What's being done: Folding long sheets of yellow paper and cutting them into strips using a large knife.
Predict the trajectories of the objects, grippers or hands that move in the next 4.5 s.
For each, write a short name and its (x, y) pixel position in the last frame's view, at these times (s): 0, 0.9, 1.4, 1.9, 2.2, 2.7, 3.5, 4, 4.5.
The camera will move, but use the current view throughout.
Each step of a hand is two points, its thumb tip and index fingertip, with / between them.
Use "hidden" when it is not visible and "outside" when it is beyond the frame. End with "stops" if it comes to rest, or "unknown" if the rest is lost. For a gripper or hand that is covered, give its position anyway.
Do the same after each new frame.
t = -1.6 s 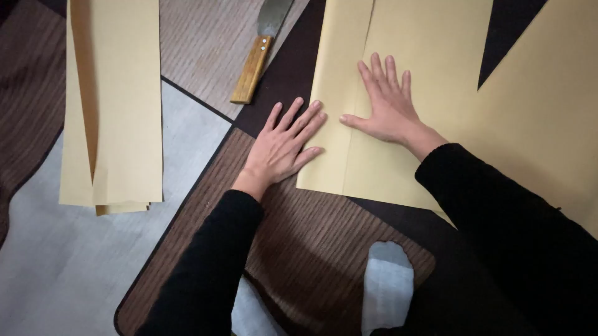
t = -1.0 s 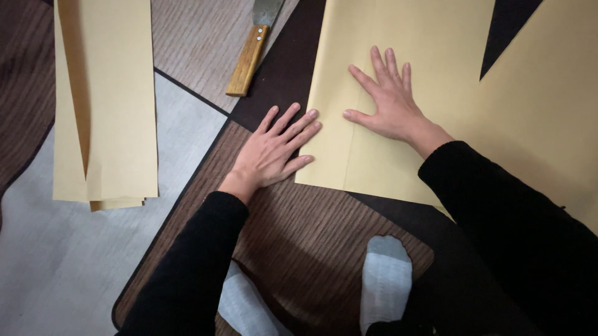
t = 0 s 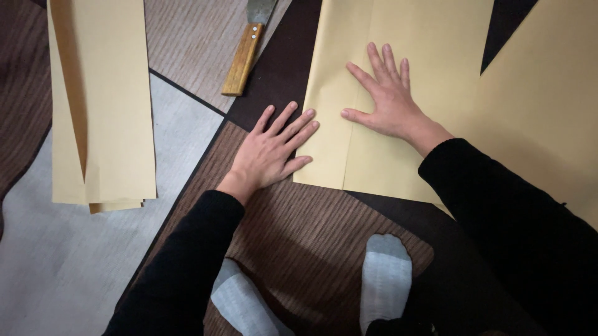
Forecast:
large folded yellow paper sheet: (397, 58) (404, 54) (407, 51) stops
left hand: (312, 160)/(316, 121) (308, 176)/(313, 136) (307, 179)/(315, 140) (308, 181)/(315, 143) (308, 182)/(315, 145) (307, 181)/(315, 143) (309, 138)/(316, 112) (307, 206)/(316, 179) (303, 227)/(304, 197)
right hand: (343, 113)/(350, 64) (344, 117)/(353, 69) (340, 122)/(344, 82) (313, 149)/(302, 129) (310, 143)/(304, 124) (313, 144)/(306, 122) (317, 113)/(309, 91) (318, 112)/(310, 91) (316, 125)/(312, 97)

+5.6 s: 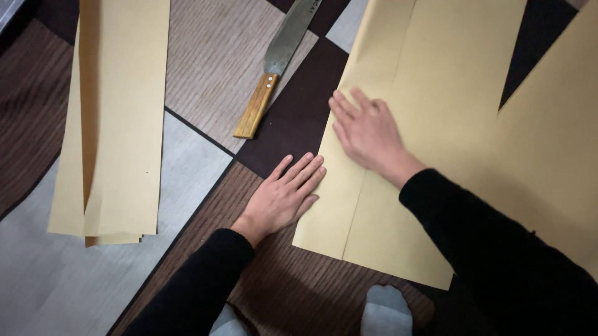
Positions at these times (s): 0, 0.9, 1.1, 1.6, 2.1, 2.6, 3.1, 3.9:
large folded yellow paper sheet: (420, 103) (424, 96) (424, 97) (418, 92) (420, 88) (418, 82) (418, 85) (418, 75)
left hand: (318, 197)/(325, 167) (316, 194)/(325, 164) (316, 193)/(324, 164) (336, 131)/(340, 110) (339, 103)/(345, 78) stops
right hand: (335, 124)/(330, 101) (338, 102)/(334, 77) (339, 82)/(337, 58) (335, 76)/(333, 60) (338, 77)/(336, 54) (344, 62)/(338, 43) (351, 13)/outside (328, 47)/(345, 16)

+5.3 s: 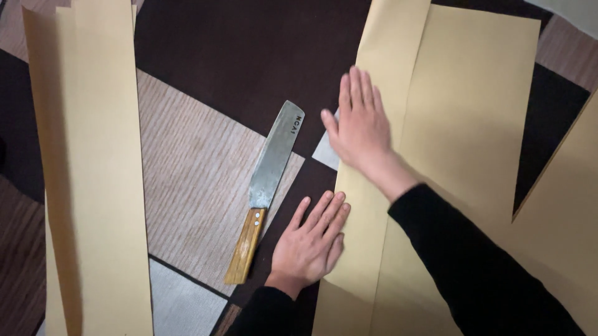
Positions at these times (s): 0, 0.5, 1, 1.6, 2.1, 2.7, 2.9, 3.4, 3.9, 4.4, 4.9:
large folded yellow paper sheet: (430, 187) (423, 187) (422, 190) (431, 186) (426, 184) (424, 184) (419, 188) (412, 192) (400, 208) (395, 213) (423, 212)
left hand: (341, 235)/(345, 202) (338, 234)/(342, 201) (338, 234)/(343, 202) (341, 236)/(345, 202) (339, 233)/(344, 201) (338, 235)/(343, 201) (336, 234)/(343, 204) (339, 243)/(336, 211) (333, 308)/(329, 270) (311, 332)/(312, 292) outside
right hand: (325, 111)/(347, 75) (335, 55)/(358, 25) (339, 47)/(359, 17) (327, 100)/(351, 62) (342, 37)/(362, 2) (318, 106)/(347, 69) (307, 145)/(337, 110) (300, 217)/(314, 173) (297, 201)/(315, 161) (303, 231)/(303, 192) (255, 302)/outside

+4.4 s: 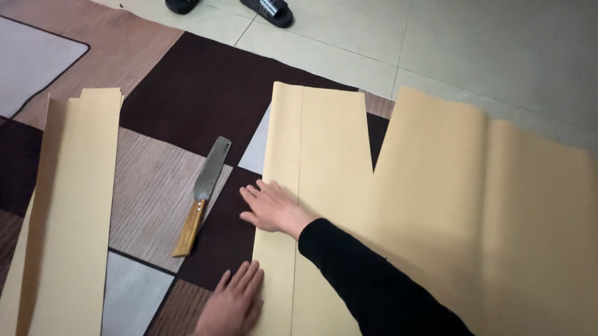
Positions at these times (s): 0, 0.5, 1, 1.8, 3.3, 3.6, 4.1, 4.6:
large folded yellow paper sheet: (320, 205) (339, 202) (339, 202) (339, 202) (339, 202) (340, 199) (332, 197) (335, 178)
left hand: (259, 304)/(259, 270) (231, 276)/(205, 238) outside/(11, 320) outside outside (76, 318)/(46, 295) (257, 274)/(270, 240) (273, 252)/(280, 228)
right hand: (244, 213)/(245, 188) (192, 210)/(149, 242) (167, 233)/(152, 270) (203, 248)/(191, 273) (257, 241)/(255, 244) (290, 243)/(287, 223) (280, 252)/(273, 230) (282, 225)/(277, 208)

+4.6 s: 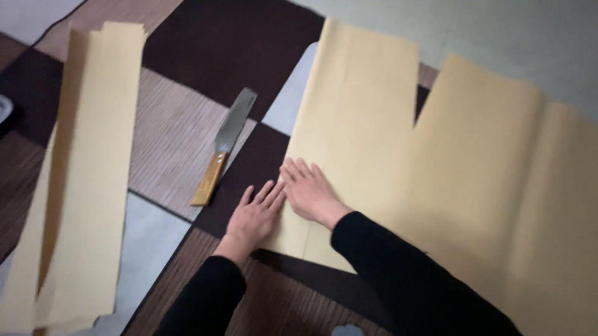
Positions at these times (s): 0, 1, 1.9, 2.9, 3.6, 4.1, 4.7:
large folded yellow paper sheet: (350, 145) (350, 146) (330, 172) stops
large knife with wooden handle: (224, 146) (224, 146) (227, 254) (251, 305) (244, 295) stops
left hand: (276, 215)/(285, 191) (258, 226)/(259, 198) (227, 284)/(216, 270) outside/(238, 312) (247, 322)/(234, 302) (245, 321)/(232, 303) (241, 323)/(228, 303)
right hand: (287, 189)/(283, 170) (281, 204)/(286, 172) (287, 194)/(290, 168) (289, 196)/(291, 168) (289, 201)/(292, 171) stops

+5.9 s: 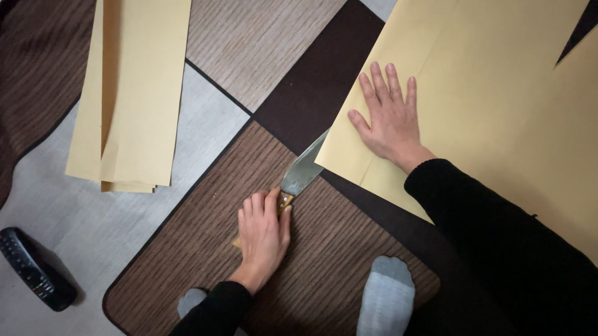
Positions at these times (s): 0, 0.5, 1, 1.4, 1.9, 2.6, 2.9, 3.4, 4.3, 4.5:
large folded yellow paper sheet: (462, 75) (462, 75) (462, 75) (462, 75) (462, 75) (445, 89) (439, 89) (445, 85) (441, 92) (441, 92)
large knife with wooden handle: (292, 184) (287, 198) (294, 181) (291, 173) (289, 172) (297, 166) (301, 161) (297, 168) (291, 178) (287, 182)
left hand: (288, 207)/(276, 187) (283, 223)/(270, 202) (290, 207)/(280, 188) (273, 206)/(264, 166) (246, 179)/(244, 153) (291, 165)/(284, 135) (294, 176)/(286, 143) (322, 168)/(333, 144) (279, 211)/(266, 187) (274, 215)/(262, 195)
right hand: (354, 112)/(365, 74) (347, 128)/(359, 90) (345, 128)/(358, 90) (341, 127)/(357, 89) (329, 136)/(341, 102) (332, 151)/(337, 112) (333, 129)/(337, 99) (336, 121)/(347, 82) (341, 118)/(354, 78) (341, 118)/(353, 79)

